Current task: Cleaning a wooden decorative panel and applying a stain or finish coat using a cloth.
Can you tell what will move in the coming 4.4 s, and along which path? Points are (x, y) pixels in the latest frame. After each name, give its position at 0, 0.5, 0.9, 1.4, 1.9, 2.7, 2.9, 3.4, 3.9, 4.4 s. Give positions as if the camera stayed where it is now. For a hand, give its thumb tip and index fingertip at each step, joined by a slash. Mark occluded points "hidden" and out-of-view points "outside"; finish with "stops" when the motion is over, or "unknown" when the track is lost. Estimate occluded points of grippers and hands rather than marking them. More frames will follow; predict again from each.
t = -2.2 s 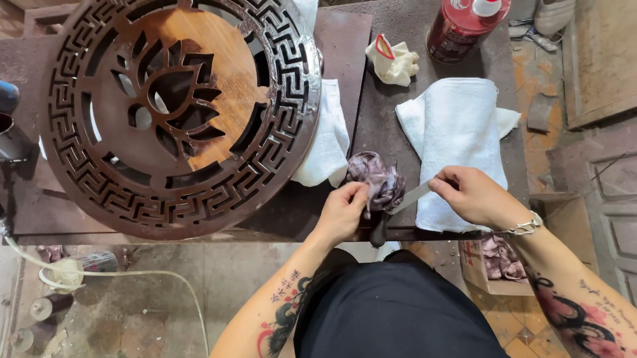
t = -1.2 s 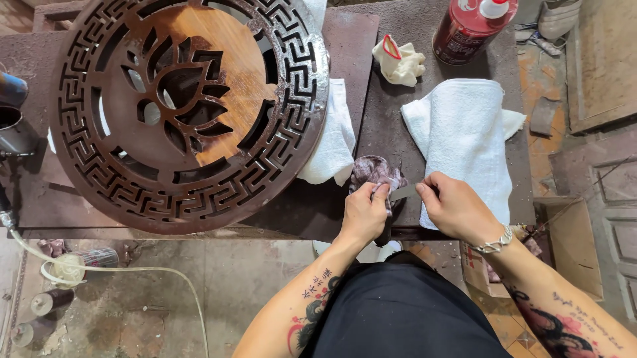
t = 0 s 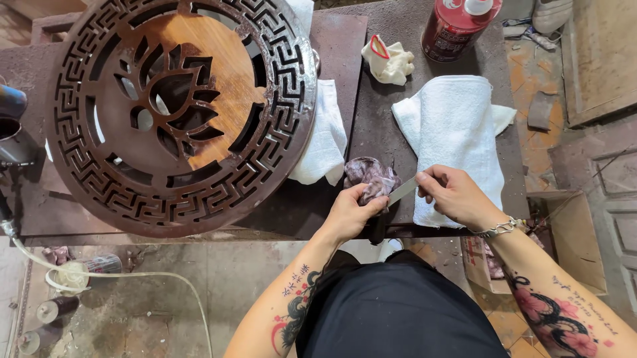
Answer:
purple-stained rag: (372, 179) (372, 185) (370, 184) (367, 181) (374, 186) (401, 186) (385, 184) (393, 152) (408, 175) (382, 193)
thin metal scraper blade: (402, 191) (416, 187) (418, 183) (388, 198) (386, 183) (417, 149) (491, 103) (423, 157) (411, 154) (476, 103)
left hand: (388, 202)/(384, 198) (353, 188)/(360, 190) (344, 190)/(354, 191) (382, 206)/(381, 193) (384, 202)/(381, 194) (400, 170)/(401, 173) (375, 189)/(374, 192) (396, 148)/(399, 144) (409, 172)/(408, 170) (372, 186)/(375, 199)
right hand: (421, 175)/(419, 188) (435, 172)/(436, 176) (437, 170)/(437, 172) (395, 187)/(393, 188) (392, 184)/(391, 187) (424, 135)/(429, 144) (527, 80)/(526, 94) (437, 136)/(444, 147) (414, 145)/(417, 152) (507, 77)/(505, 87)

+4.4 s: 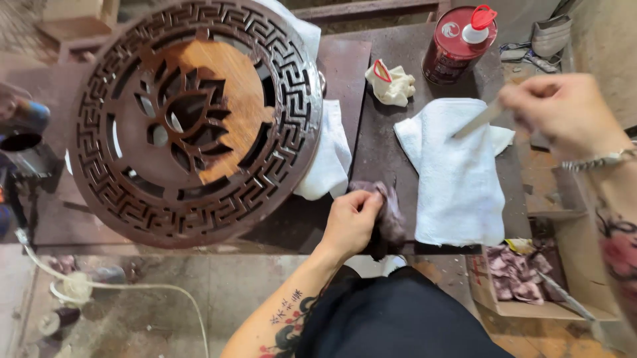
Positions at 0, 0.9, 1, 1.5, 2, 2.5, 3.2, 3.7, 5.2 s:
purple-stained rag: (386, 207) (393, 204) (385, 207) (406, 192) (389, 183) (401, 198) (382, 175) stops
thin metal scraper blade: (477, 121) (451, 125) (454, 142) (417, 165) (435, 168) (470, 111) (318, 196) (132, 185) (133, 121)
round carved wooden lotus panel: (195, 119) (195, 119) (195, 119) (195, 119) (195, 119) (195, 119) (195, 119) (195, 119) (216, 123)
left hand: (377, 199)/(379, 212) (381, 197)/(381, 205) (373, 194)/(377, 207) (402, 177)/(405, 181) (388, 171)/(395, 174) (404, 197)/(407, 198) (338, 211)/(339, 201) (120, 214)/(129, 197) (118, 121)/(125, 120)
right hand: (505, 97)/(504, 107) (475, 106)/(480, 112) (470, 115)/(477, 127) (427, 143)/(428, 151) (449, 143)/(458, 156) (498, 85)/(501, 98) (363, 192)/(353, 197) (239, 211)/(238, 188) (251, 235)/(258, 234)

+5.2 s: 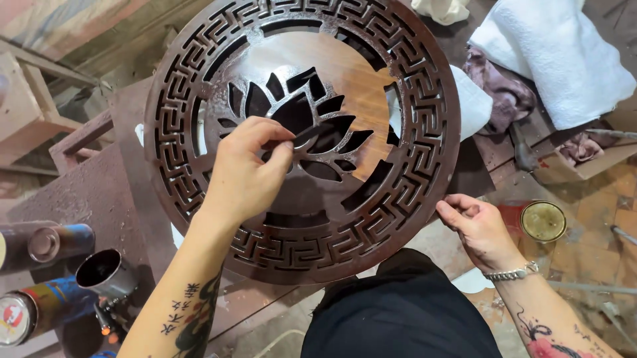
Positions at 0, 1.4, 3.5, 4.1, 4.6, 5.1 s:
purple-stained rag: (500, 94) (500, 94) (527, 79) (528, 85) (512, 90) (534, 70)
thin metal scraper blade: (305, 136) (292, 144) hidden hidden hidden hidden
round carved wooden lotus panel: (302, 127) (281, 129) stops
left hand: (287, 145)/(296, 139) (273, 156)/(275, 136) (265, 250)/(294, 205) (524, 133)/(525, 111) (524, 124)/(509, 113) (524, 112)/(472, 97)
right hand: (438, 204)/(437, 201) (505, 145)/(502, 127) (625, 23)/(617, 12) (593, 44)/(573, 37) (545, 96)/(529, 91) (547, 112)/(532, 93)

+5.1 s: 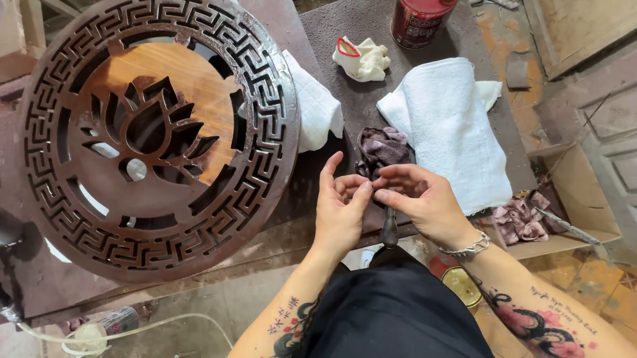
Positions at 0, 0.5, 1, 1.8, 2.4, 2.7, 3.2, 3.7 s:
purple-stained rag: (383, 151) (381, 160) (373, 159) (389, 164) (396, 172) (408, 163) (413, 157) (413, 168)
left hand: (368, 187)/(338, 157) (364, 165)/(359, 148) (350, 158)/(350, 148) (398, 156)/(359, 121) (402, 157)/(352, 129) (397, 163)/(350, 133) (401, 167)/(350, 126) (394, 166)/(341, 129)
right hand: (378, 195)/(380, 171) (396, 172)/(398, 153) (369, 152)/(372, 145) (396, 168)/(394, 163) (412, 156)/(399, 164) (429, 154)/(416, 162) (445, 158)/(434, 146) (425, 162)/(428, 147)

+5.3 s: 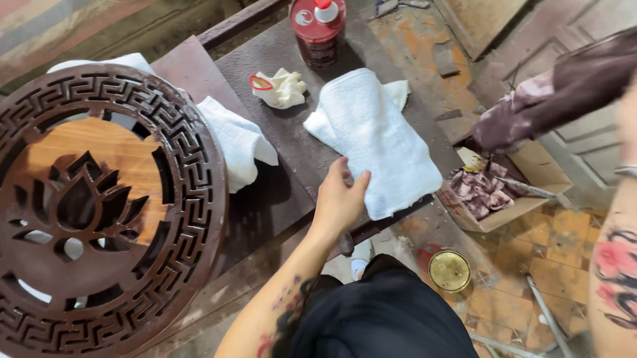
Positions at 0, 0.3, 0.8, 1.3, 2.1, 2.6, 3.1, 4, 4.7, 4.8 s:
white towel cloth: (380, 141) (378, 138) (377, 142) (283, 217) outside outside outside outside outside outside
left hand: (368, 174)/(344, 161) (359, 172)/(351, 169) (364, 184)/(357, 167) (299, 218)/(296, 187) outside/(361, 346) outside outside outside outside outside
right hand: (624, 75)/(623, 63) (426, 171)/(439, 160) (427, 164)/(442, 162) (360, 201)/(364, 159) outside/(368, 347) outside outside outside outside outside

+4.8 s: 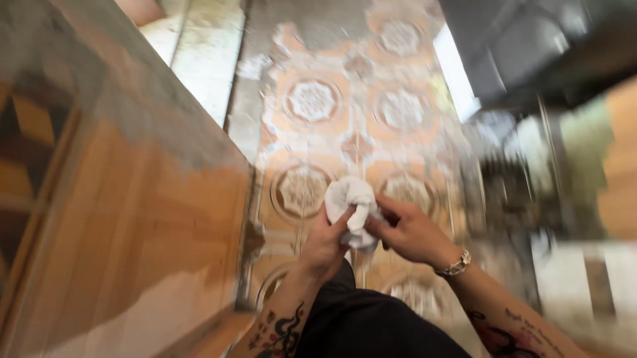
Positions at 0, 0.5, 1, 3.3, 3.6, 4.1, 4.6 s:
white towel cloth: (351, 209) (264, 41) (175, 7) (141, 64) (124, 78) (136, 103) (150, 110)
large clear plastic water bottle: hidden hidden outside hidden (108, 96) (151, 110) (149, 104)
left hand: (353, 209)/(346, 191) (264, 41)/(246, 38) (171, 4)/(161, 17) (138, 64)/(150, 81) (125, 78)/(128, 94) (139, 102)/(129, 105) (151, 108)/(144, 109)
right hand: (363, 220)/(361, 210) (300, 33)/(286, 34) outside unknown

